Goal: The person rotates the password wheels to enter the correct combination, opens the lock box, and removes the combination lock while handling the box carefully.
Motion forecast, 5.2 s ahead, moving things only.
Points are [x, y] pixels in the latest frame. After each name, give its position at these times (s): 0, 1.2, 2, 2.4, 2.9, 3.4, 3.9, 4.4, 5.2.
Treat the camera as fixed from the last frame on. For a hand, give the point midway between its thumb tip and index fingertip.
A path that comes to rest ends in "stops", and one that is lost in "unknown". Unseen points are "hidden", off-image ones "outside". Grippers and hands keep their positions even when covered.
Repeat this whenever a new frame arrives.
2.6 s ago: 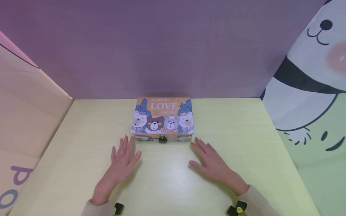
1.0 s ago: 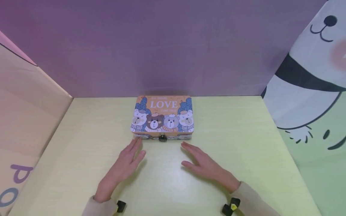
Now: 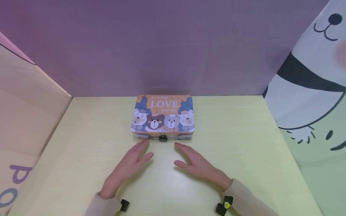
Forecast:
left hand: [151, 146] [156, 144] [160, 144] unknown
right hand: [176, 153] [171, 150] [169, 147] [168, 146] [168, 145] stops

